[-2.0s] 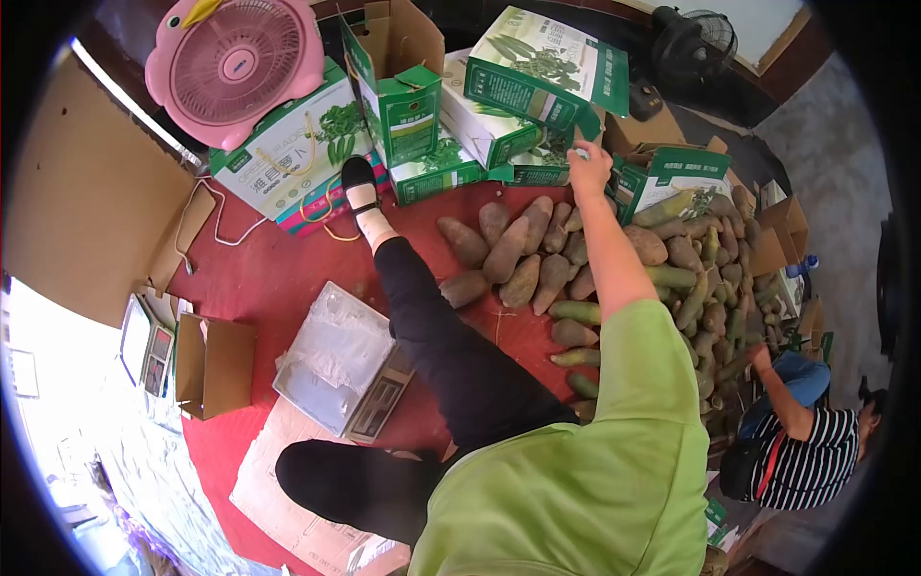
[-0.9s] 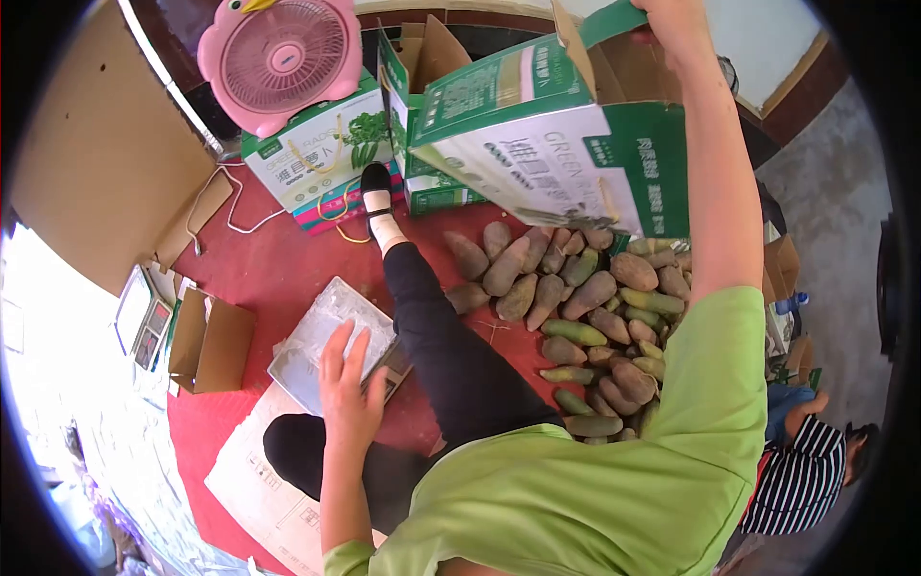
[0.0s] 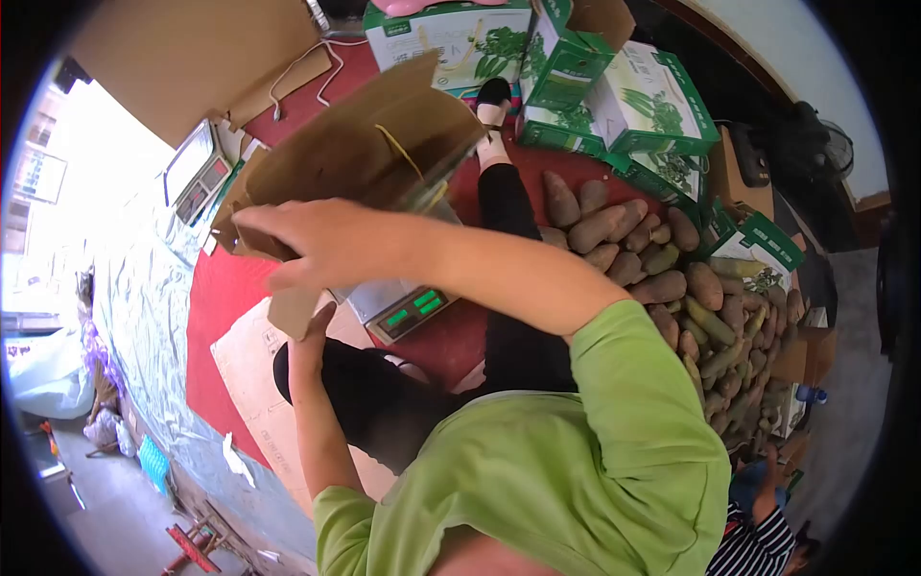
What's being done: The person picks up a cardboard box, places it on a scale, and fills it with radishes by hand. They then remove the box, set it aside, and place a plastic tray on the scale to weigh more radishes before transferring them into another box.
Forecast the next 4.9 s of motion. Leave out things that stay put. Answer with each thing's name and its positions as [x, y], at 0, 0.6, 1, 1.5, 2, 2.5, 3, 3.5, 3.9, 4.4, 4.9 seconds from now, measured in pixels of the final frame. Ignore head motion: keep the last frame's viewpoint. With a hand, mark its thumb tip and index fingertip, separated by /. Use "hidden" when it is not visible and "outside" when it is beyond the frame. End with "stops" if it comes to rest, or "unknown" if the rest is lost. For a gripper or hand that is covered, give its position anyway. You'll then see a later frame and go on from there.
green and white cardboard box: [353, 173] [341, 205] [368, 219] [380, 226] [371, 230] [371, 232] [375, 229] stops
light green radish: [638, 312] [638, 312] [638, 312] [638, 312] [638, 312] [638, 312] [638, 312] [641, 301] [637, 287] [632, 266] [524, 142]
left hand: [330, 304]/[312, 283] [236, 335]/[215, 330] [291, 283]/[263, 257] [291, 305]/[275, 261] [295, 298]/[278, 256] [293, 294]/[276, 258] [304, 289]/[285, 254] [301, 290]/[282, 254] [303, 291]/[282, 252] [302, 293]/[278, 253] [297, 291]/[273, 256]
right hand: [281, 274]/[265, 227] [402, 219]/[394, 222] [412, 271]/[407, 269] [414, 285]/[411, 280] [550, 236]/[549, 225] [609, 314]/[610, 309] [618, 334]/[625, 320] [637, 313]/[651, 283] [631, 306]/[631, 301] [625, 277]/[637, 256] [518, 140]/[539, 91]

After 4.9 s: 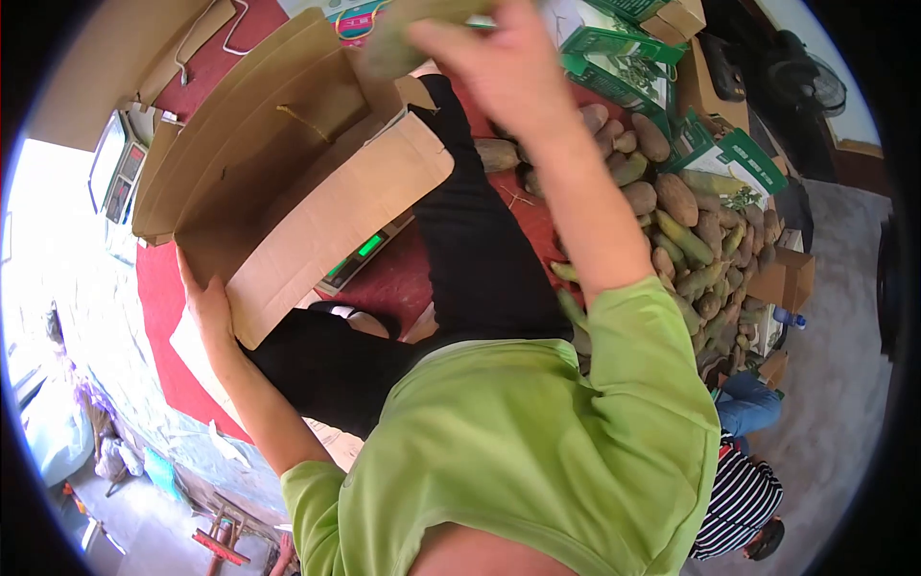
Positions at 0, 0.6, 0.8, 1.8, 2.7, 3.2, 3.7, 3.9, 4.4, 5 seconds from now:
plump brown radish: [580, 245] [580, 245] [580, 245] [572, 251] [502, 50] [323, 173] hidden hidden hidden hidden
right hand: [415, 33]/outside [394, 138]/[384, 116] [555, 137]/[553, 122] [571, 252]/[570, 238] [509, 75]/[535, 19] [341, 174]/[348, 161] [360, 182]/[357, 163] [394, 159]/[390, 139] [579, 220]/[588, 203] [622, 293]/[627, 283]

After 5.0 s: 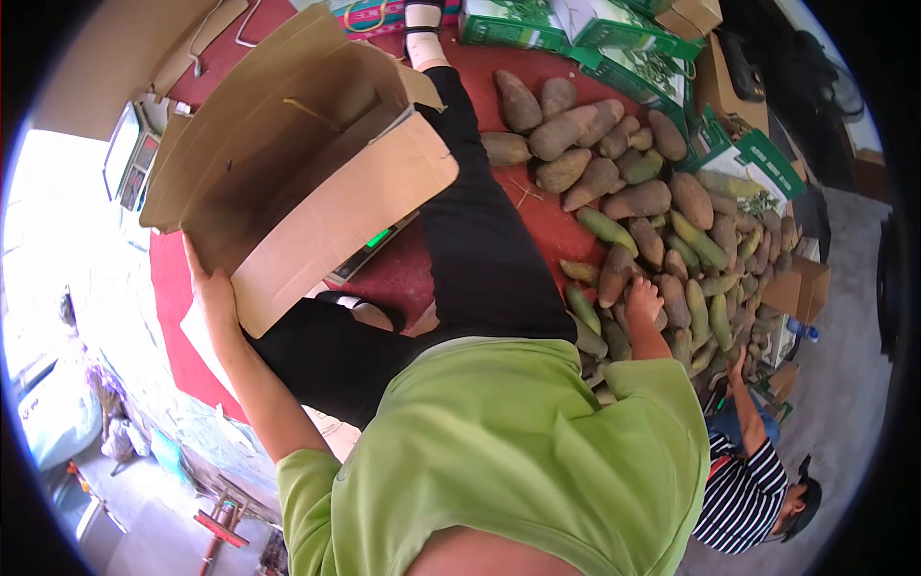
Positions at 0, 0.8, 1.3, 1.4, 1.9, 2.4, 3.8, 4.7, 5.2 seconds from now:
thick brown radish: [638, 295] [573, 152] [286, 130] [269, 153] hidden hidden hidden hidden hidden
tapered brown radish: [648, 242] [648, 242] [648, 242] [648, 242] [648, 242] [648, 242] [646, 240] [288, 133] hidden
right hand: [632, 295]/[638, 285] [579, 161]/[604, 124] [302, 142]/[272, 86] [280, 173]/[250, 131] [278, 223]/[265, 206] [519, 151]/[519, 139] [641, 267]/[647, 253] [282, 160]/[282, 102] [374, 170]/[366, 159]

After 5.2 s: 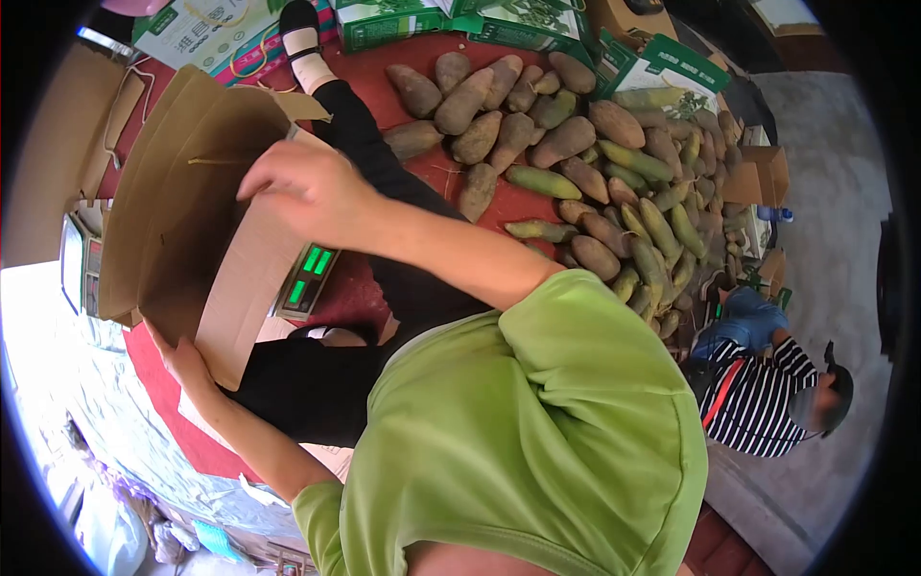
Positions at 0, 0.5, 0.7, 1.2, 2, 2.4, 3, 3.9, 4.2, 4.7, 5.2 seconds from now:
long curved green radish: [658, 229] [658, 229] [658, 229] [657, 232] [530, 108] [258, 71] hidden hidden hidden [231, 231] [231, 231]
green radish with cut top: hidden hidden hidden hidden hidden hidden hidden hidden hidden [632, 245] [548, 143]
right hand: [264, 199]/[253, 193] [581, 167]/[581, 138] [625, 192]/[636, 166] [640, 221]/[638, 211] [589, 91]/[590, 78] [352, 8]/outside [413, 115]/[410, 99] [605, 239]/[611, 222] [628, 258]/[636, 237] [623, 253]/[626, 236] [565, 129]/[574, 112]

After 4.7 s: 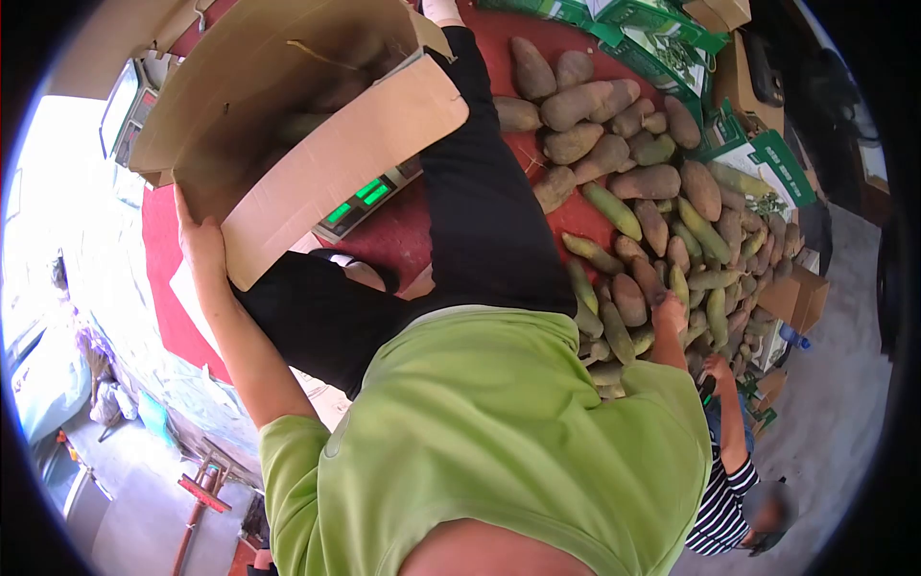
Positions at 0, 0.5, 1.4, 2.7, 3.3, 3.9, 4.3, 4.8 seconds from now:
green radish with cut top: [668, 305] [643, 180] [353, 55] stops
long reddish-brown radish: [648, 279] [648, 279] hidden [654, 290] [640, 266] [635, 258] [651, 224] [528, 24]
right hand: [657, 309]/[666, 295] [667, 176]/[679, 164] [507, 49]/[514, 29] [621, 280]/[624, 270] [627, 275]/[648, 251] [637, 266]/[647, 263] [645, 242]/[666, 229] [561, 44]/[595, 6]

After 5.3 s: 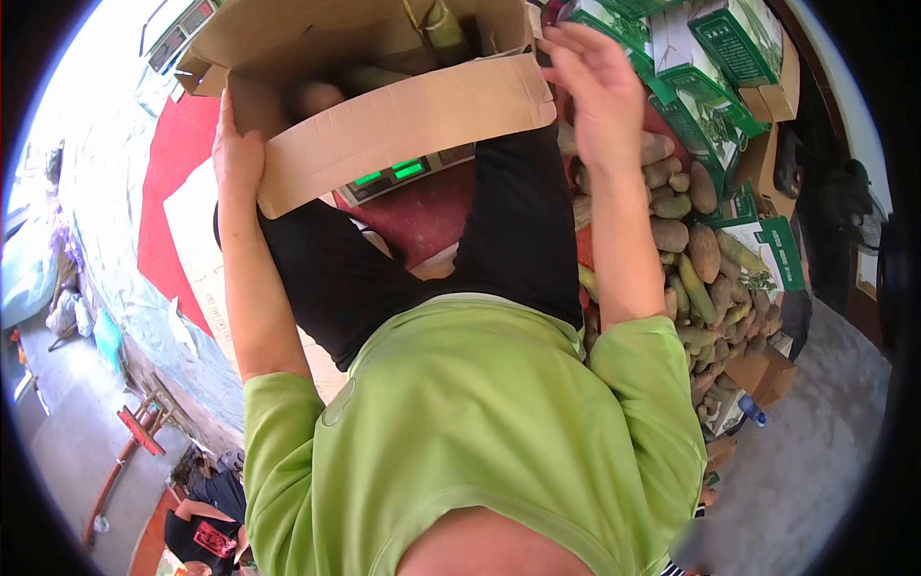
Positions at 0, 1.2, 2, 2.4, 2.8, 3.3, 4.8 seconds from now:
dark green radish: hidden [571, 302] [579, 265] [637, 132] [543, 91] [387, 58] [387, 58]
left hand: [249, 133]/[226, 90] [244, 130]/[230, 85] [247, 135]/[228, 89] [248, 133]/[226, 87] [248, 135]/[226, 91] [249, 130]/[226, 91] [241, 121]/[213, 106]
right hand: [558, 52]/[565, 25] [552, 327]/[565, 310] [566, 289]/[589, 269] [622, 159]/[657, 129] outside [608, 104]/[616, 85] [571, 245]/[577, 230]

